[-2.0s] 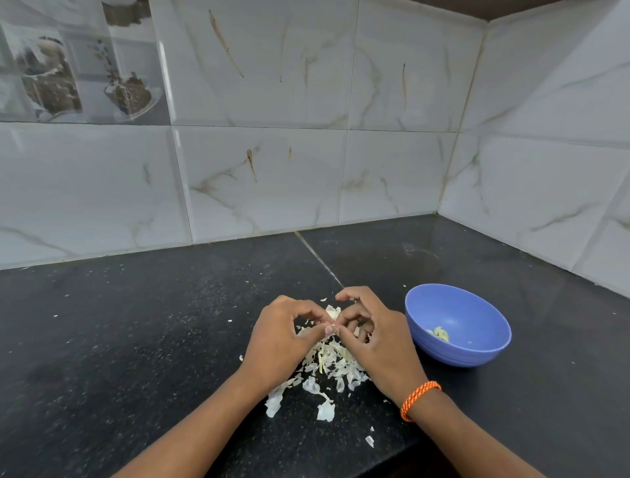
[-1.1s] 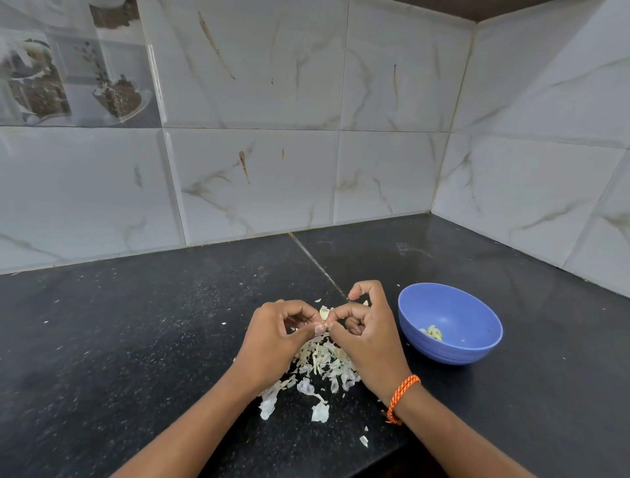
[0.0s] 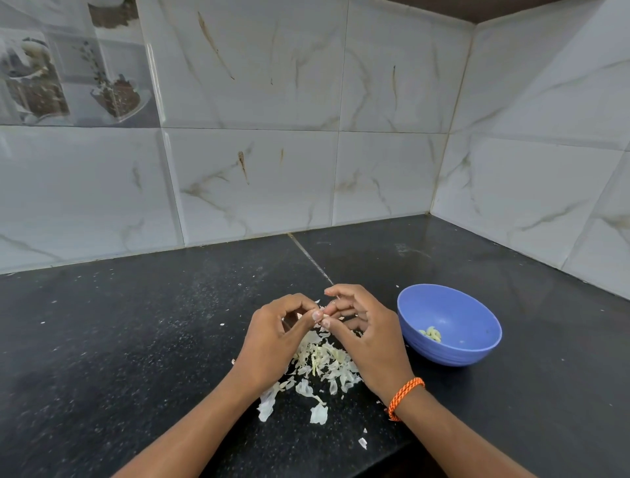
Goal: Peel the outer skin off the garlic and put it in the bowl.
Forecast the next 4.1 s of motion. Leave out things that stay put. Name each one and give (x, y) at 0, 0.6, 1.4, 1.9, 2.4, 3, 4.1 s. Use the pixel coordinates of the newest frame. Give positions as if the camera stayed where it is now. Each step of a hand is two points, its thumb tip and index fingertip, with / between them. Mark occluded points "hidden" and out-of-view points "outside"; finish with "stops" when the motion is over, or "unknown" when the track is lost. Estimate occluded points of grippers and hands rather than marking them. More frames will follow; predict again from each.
small garlic clove: (321, 316) hidden hidden (336, 324) (330, 323) (336, 318) (337, 323)
left hand: (322, 306)/(323, 318) (308, 319)/(313, 296) (322, 326)/(323, 316) (338, 324)/(330, 326) (328, 321)/(329, 326) (334, 326)/(332, 321) (336, 328)/(337, 322)
right hand: (322, 316)/(328, 292) (342, 322)/(330, 297) (337, 316)/(341, 299) (343, 320)/(345, 298) (337, 323)/(342, 293) (344, 316)/(343, 291) (344, 318)/(343, 299)

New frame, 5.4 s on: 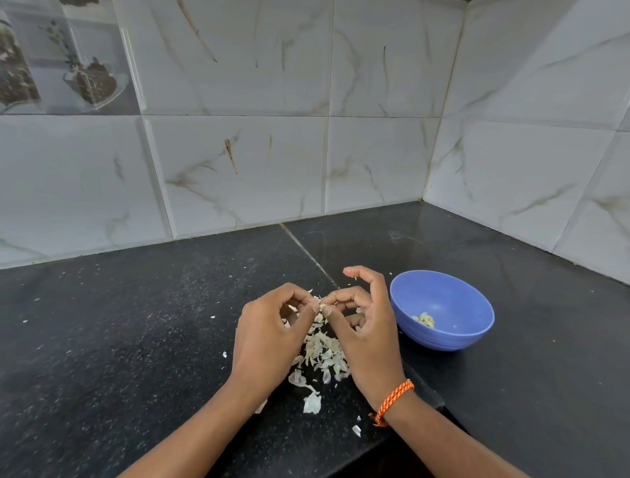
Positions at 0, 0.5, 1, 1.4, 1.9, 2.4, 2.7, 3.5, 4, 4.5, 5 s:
small garlic clove: (319, 305) (319, 307) (410, 274) hidden hidden hidden hidden hidden hidden hidden hidden
pile of garlic skins: (320, 352) (320, 352) (320, 352) (320, 352) (311, 346) (308, 335) (310, 341) (310, 341) (310, 341) (296, 337) (290, 343)
left hand: (313, 300)/(314, 306) (320, 310)/(312, 296) (300, 300)/(305, 306) (296, 305)/(301, 306) (294, 352)/(306, 333) (291, 322)/(291, 324) (285, 319)/(284, 324) (286, 308)/(284, 310) (265, 299)/(286, 299) (275, 299)/(283, 294) (274, 298)/(289, 293)
right hand: (325, 306)/(347, 271) (320, 309)/(349, 273) (417, 273)/(417, 247) (422, 269)/(406, 261) (311, 370)/(313, 328) (333, 308)/(323, 315) (343, 313)/(326, 323) (334, 292)/(342, 305) (345, 306)/(332, 288) (329, 331)/(315, 327) (287, 347)/(286, 333)

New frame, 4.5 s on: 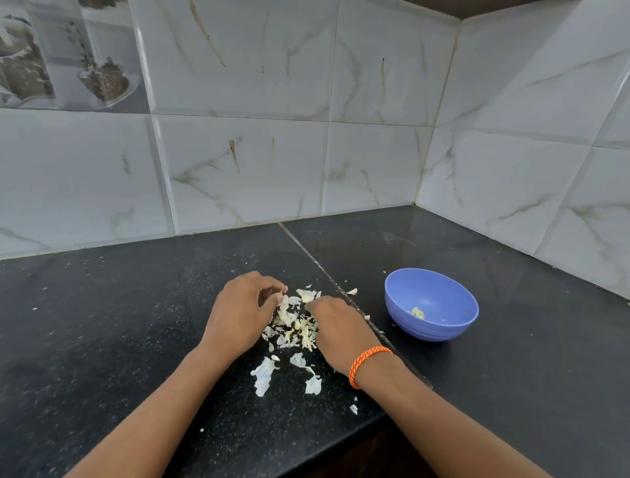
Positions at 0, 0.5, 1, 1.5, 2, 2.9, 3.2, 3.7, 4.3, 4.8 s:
small garlic clove: hidden hidden hidden hidden hidden hidden (322, 302) (312, 296) stops
pile of garlic skins: (298, 326) (293, 332) (309, 336) (309, 336) (293, 337) (315, 340) stops
left hand: (279, 291)/(285, 287) (278, 290)/(292, 286) (287, 291)/(296, 288) (291, 298)/(288, 297) (274, 280)/(283, 278) (278, 278)/(289, 281) (305, 297)/(305, 296) (315, 299)/(311, 297) (309, 297)/(310, 300) (306, 294)/(308, 297)
right hand: (328, 322)/(314, 318) (290, 336)/(288, 323) (313, 297)/(301, 301) (315, 293)/(322, 299) (308, 312)/(297, 319) (313, 293)/(309, 299) (325, 300)/(319, 302) (318, 294)/(315, 295) (317, 300)/(313, 300) (324, 291)/(314, 297)

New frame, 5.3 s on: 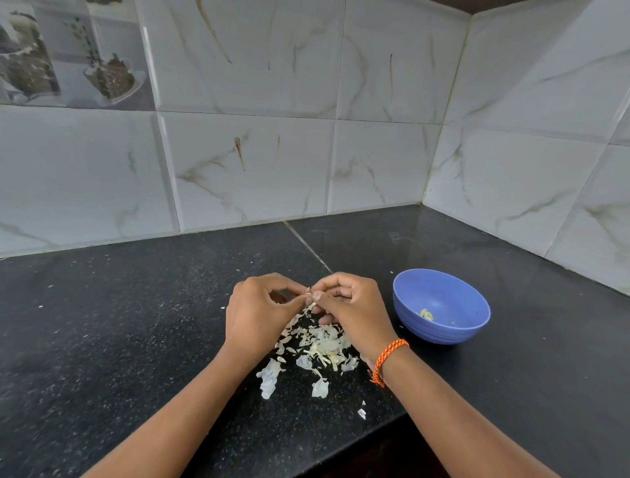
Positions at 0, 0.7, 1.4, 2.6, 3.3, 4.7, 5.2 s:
small garlic clove: (310, 294) (308, 297) (326, 296) (329, 301) (332, 297) (331, 304) (325, 289)
left hand: (311, 295)/(309, 295) (305, 296)/(309, 295) (323, 292)/(317, 299) (323, 297)/(328, 299) (331, 303)/(329, 299) (326, 304)/(327, 304) (320, 288)/(321, 290)
right hand: (315, 297)/(315, 293) (309, 301)/(314, 289) (337, 296)/(340, 282) (334, 301)/(334, 278) (338, 296)/(347, 273) (334, 301)/(358, 281) (345, 286)/(350, 251)

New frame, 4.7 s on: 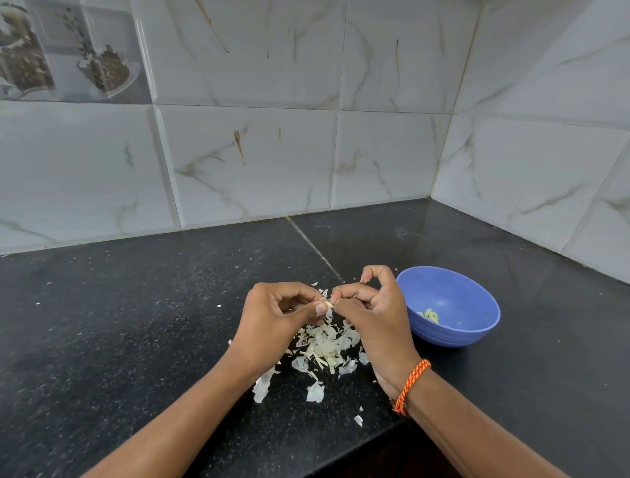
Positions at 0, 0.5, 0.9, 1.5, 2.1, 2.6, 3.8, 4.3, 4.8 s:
small garlic clove: (328, 304) (321, 288) (323, 292) (323, 290) (325, 293) (317, 286) (321, 298) stops
left hand: (323, 303)/(324, 304) (316, 286)/(318, 289) (317, 291)/(316, 292) (318, 292)/(318, 295) (319, 292)/(319, 296) (314, 287)/(311, 293) (319, 300)/(304, 285) (311, 295)/(315, 297) (321, 297)/(318, 296)
right hand: (331, 300)/(357, 280) (342, 285)/(348, 248) (329, 288)/(347, 250) (350, 283)/(344, 260) (332, 296)/(340, 265) (334, 292)/(331, 266) (327, 297)/(338, 267) (328, 299)/(336, 269) (326, 297)/(341, 265)

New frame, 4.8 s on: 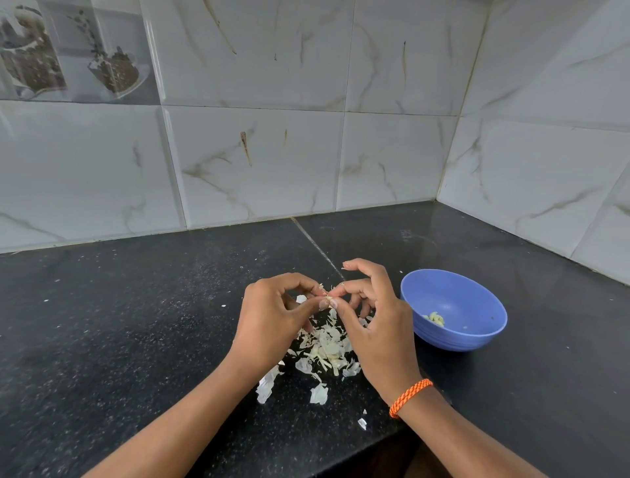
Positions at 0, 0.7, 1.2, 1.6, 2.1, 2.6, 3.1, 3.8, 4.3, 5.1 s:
small garlic clove: (330, 300) (328, 294) (332, 289) (338, 290) (325, 290) hidden hidden hidden hidden hidden
left hand: (325, 299)/(322, 297) (323, 295)/(323, 298) (326, 293)/(330, 298) (330, 296)/(335, 291) (326, 292)/(328, 298) (309, 290)/(307, 298) (312, 302)/(306, 309) (306, 299)/(314, 301) (309, 297)/(316, 300) (315, 297)/(311, 276)
right hand: (331, 298)/(346, 267) (337, 301)/(360, 295) (340, 293)/(363, 280) (352, 288)/(365, 272) (339, 297)/(351, 277) (347, 308)/(337, 286) (335, 309)/(332, 290) (327, 332)/(331, 333) (341, 305)/(340, 307) (337, 300)/(338, 267)

